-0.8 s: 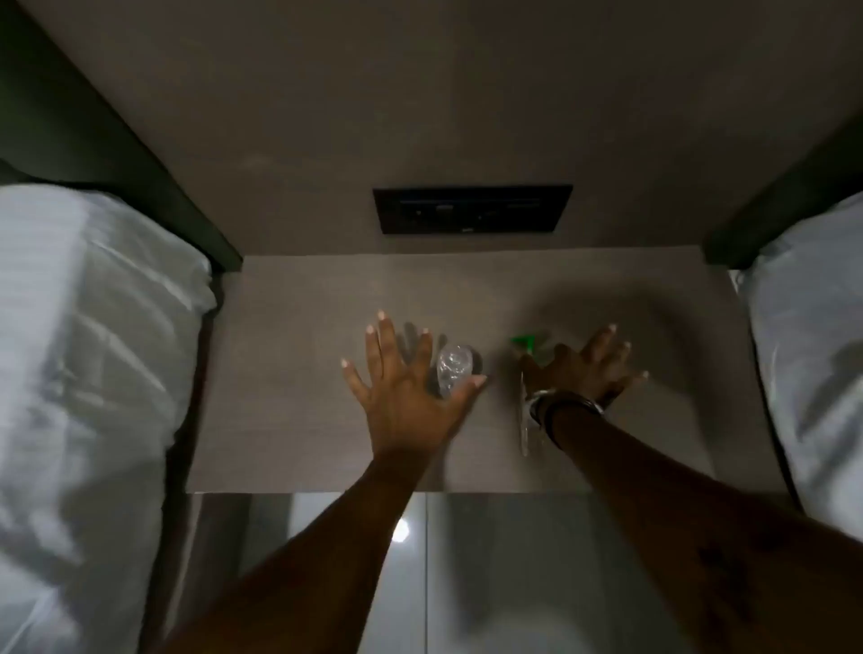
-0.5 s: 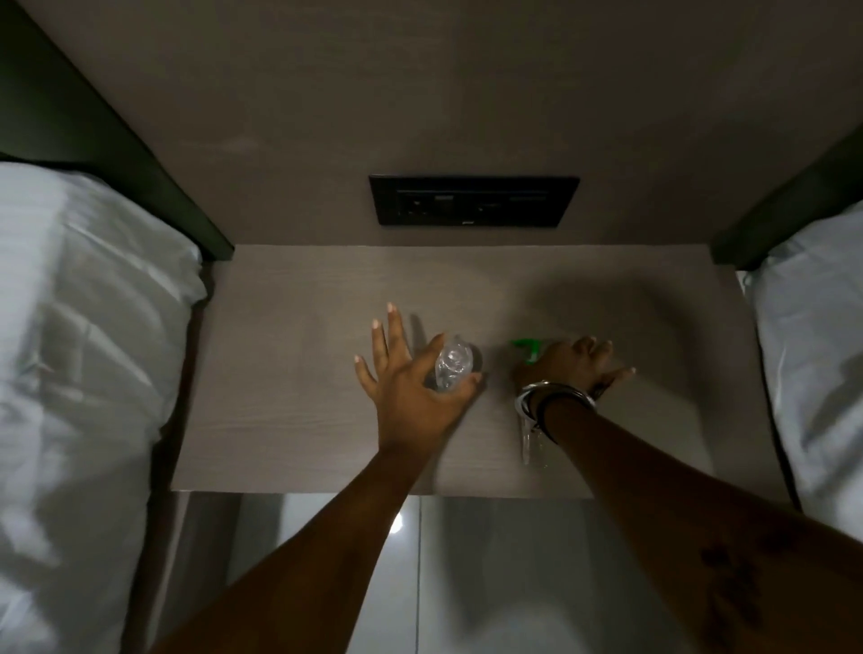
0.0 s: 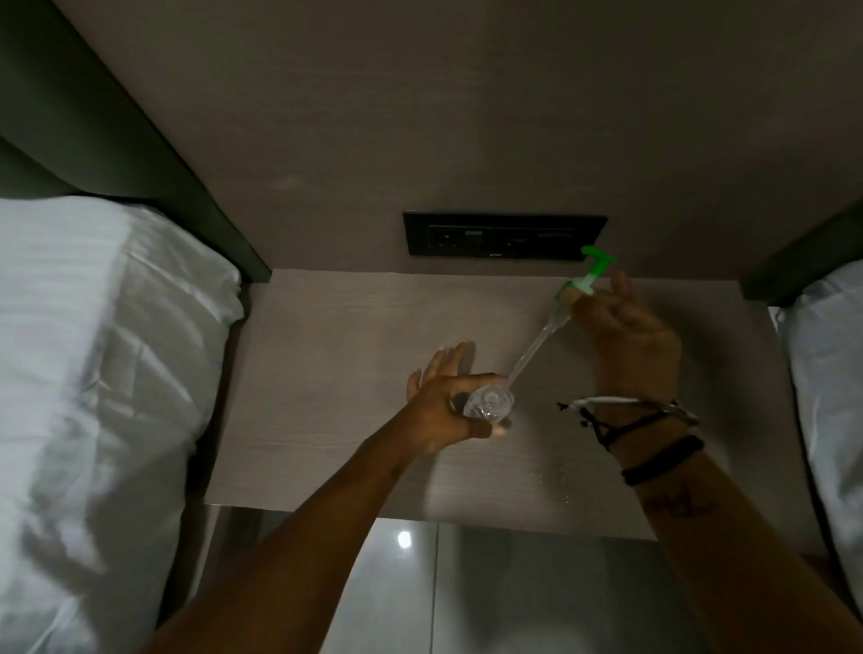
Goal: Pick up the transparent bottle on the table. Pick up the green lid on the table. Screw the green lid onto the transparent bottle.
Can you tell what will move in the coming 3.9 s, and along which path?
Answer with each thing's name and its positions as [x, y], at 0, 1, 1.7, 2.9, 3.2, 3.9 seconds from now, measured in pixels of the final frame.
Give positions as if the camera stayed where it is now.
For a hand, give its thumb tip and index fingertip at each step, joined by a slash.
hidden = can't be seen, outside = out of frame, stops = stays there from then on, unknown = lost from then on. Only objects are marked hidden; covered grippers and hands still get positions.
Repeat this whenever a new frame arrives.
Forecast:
green pump lid with tube: [591, 270] [495, 398] [496, 389] [503, 396] [491, 394] [495, 388]
left hand: [501, 434]/[505, 373] [493, 427]/[488, 381] [491, 421]/[486, 376] [500, 429]/[495, 376] [493, 427]/[489, 383] [494, 424]/[488, 372]
right hand: [565, 293]/[575, 285] [473, 420]/[492, 360] [464, 420]/[497, 362] [483, 414]/[493, 384] [476, 414]/[485, 379] [484, 411]/[488, 379]

